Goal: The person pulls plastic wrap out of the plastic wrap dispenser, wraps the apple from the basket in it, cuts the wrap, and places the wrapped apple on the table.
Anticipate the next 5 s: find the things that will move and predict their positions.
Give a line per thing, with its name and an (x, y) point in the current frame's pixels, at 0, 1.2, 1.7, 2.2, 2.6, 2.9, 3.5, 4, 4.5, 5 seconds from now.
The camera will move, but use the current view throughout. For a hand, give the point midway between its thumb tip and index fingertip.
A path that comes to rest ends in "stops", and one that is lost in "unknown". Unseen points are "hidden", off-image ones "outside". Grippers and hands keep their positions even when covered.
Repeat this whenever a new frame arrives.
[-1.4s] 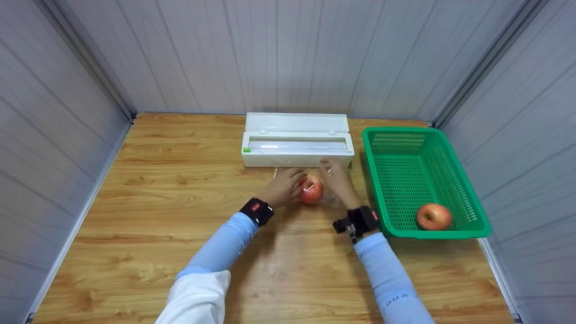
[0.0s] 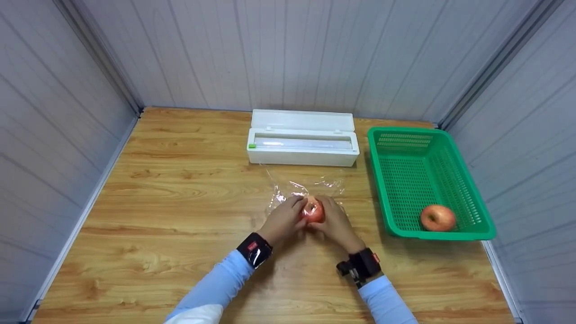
red apple: (312, 211) (308, 206) (308, 204) (308, 200) (306, 197) (306, 195) (306, 187) (312, 192) (321, 196) (320, 199)
clear plastic wrap sheet: (306, 195) (304, 195) (305, 195) (305, 191) (306, 191) (305, 191) (294, 189) (292, 190) (301, 193) (300, 196)
left hand: (306, 207) (303, 206) (302, 203) (301, 200) (299, 195) (295, 176) (274, 178) (260, 170) (278, 170) (278, 178)
right hand: (308, 208) (304, 199) (308, 193) (310, 202) (309, 199) (308, 195) (305, 187) (309, 192) (319, 195) (318, 198)

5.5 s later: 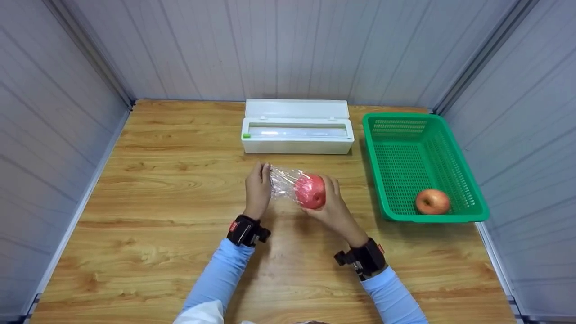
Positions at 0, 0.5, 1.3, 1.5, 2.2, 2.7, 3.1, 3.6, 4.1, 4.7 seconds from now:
red apple: (311, 191) (306, 191) (309, 192) (307, 192) (298, 190) (289, 188) (289, 189) (293, 195) (297, 197) (305, 197)
clear plastic wrap sheet: (294, 186) (295, 187) (296, 188) (299, 188) (298, 190) (303, 190) (303, 191) (311, 192) (310, 196) (309, 196)
left hand: (267, 166) (271, 168) (270, 166) (279, 171) (297, 182) (285, 178) (284, 180) (289, 185) (292, 188) (299, 188)
right hand: (308, 190) (303, 190) (308, 192) (306, 192) (299, 192) (324, 187) (317, 192) (339, 179) (332, 180) (321, 181)

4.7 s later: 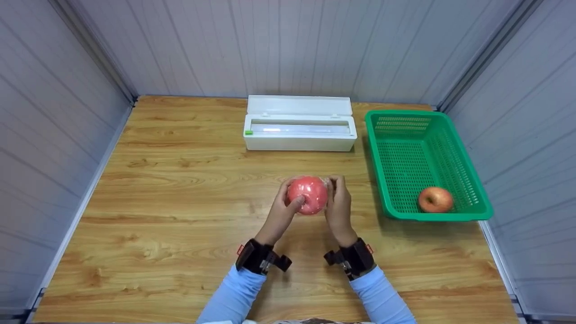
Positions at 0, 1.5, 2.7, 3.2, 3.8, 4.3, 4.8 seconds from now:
red apple: (307, 194) (333, 184) (410, 177) (414, 187) (407, 203) hidden hidden
clear plastic wrap sheet: (311, 193) (333, 184) (410, 177) (414, 187) hidden hidden hidden
left hand: (301, 185) (327, 176) (401, 167) (407, 177) (405, 195) stops
right hand: (324, 179) (335, 177) (418, 171) (418, 176) (410, 185) (400, 189) (414, 182)

